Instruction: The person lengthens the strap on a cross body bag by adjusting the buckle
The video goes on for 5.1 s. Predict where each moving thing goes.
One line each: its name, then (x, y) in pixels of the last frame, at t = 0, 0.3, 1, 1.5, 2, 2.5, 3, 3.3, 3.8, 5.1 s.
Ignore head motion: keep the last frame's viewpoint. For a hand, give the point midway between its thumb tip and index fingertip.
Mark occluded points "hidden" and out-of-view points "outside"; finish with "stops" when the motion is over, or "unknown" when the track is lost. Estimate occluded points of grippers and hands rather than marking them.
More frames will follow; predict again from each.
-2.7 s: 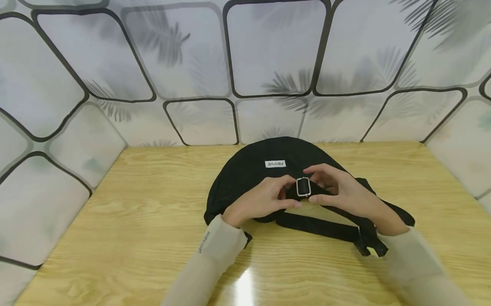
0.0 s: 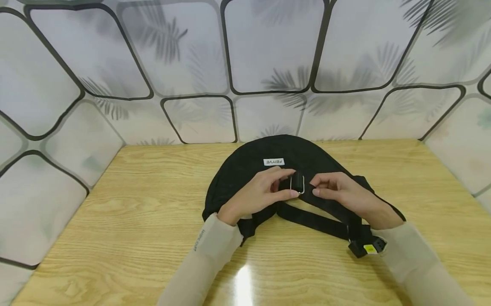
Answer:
left hand: (295, 182) (297, 183) (299, 183) (302, 190) (297, 180) (301, 185) (299, 182) (296, 180) (302, 194) (303, 195)
right hand: (311, 192) (311, 191) (308, 188) (305, 189) (315, 191) (307, 187) (308, 190) (314, 190) (308, 187) (301, 186)

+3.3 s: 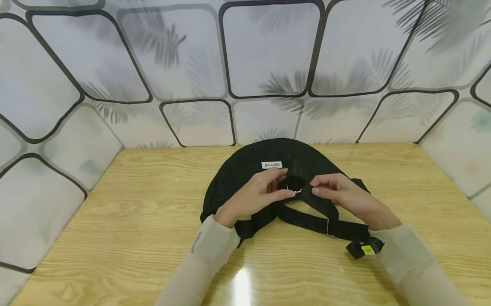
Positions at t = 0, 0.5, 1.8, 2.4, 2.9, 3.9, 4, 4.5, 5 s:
left hand: (293, 183) (299, 196) (300, 197) (294, 198) (293, 198) (284, 198) (285, 199) (279, 201) (272, 201)
right hand: (310, 193) (305, 189) (298, 188) (306, 191) (314, 197) (340, 198) (342, 199) (347, 198) (357, 200)

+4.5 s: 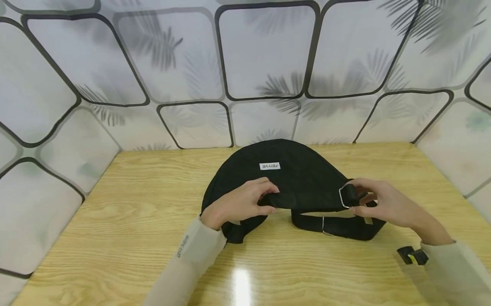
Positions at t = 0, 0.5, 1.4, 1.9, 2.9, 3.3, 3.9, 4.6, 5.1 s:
black crossbody bag with adjustable strap: (273, 180) (273, 180) (272, 180) (271, 179) (272, 179) (273, 180) (279, 178) (280, 177) (284, 178)
left hand: (277, 202) (270, 202) (225, 223) (219, 227) (280, 228) (271, 239) (229, 241) (198, 245) (194, 229)
right hand: (344, 199) (354, 201) (357, 210) (353, 215) (366, 220) (366, 220) (375, 214) (392, 210) (379, 216)

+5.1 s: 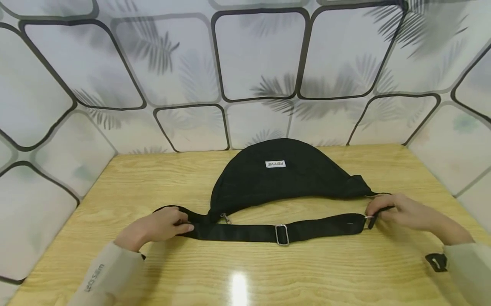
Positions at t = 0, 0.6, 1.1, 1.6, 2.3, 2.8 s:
left hand: (191, 230) (179, 229) (183, 241) (179, 249) (172, 252) (185, 242)
right hand: (371, 213) (362, 224) (362, 233) (359, 231) (373, 236) (371, 231)

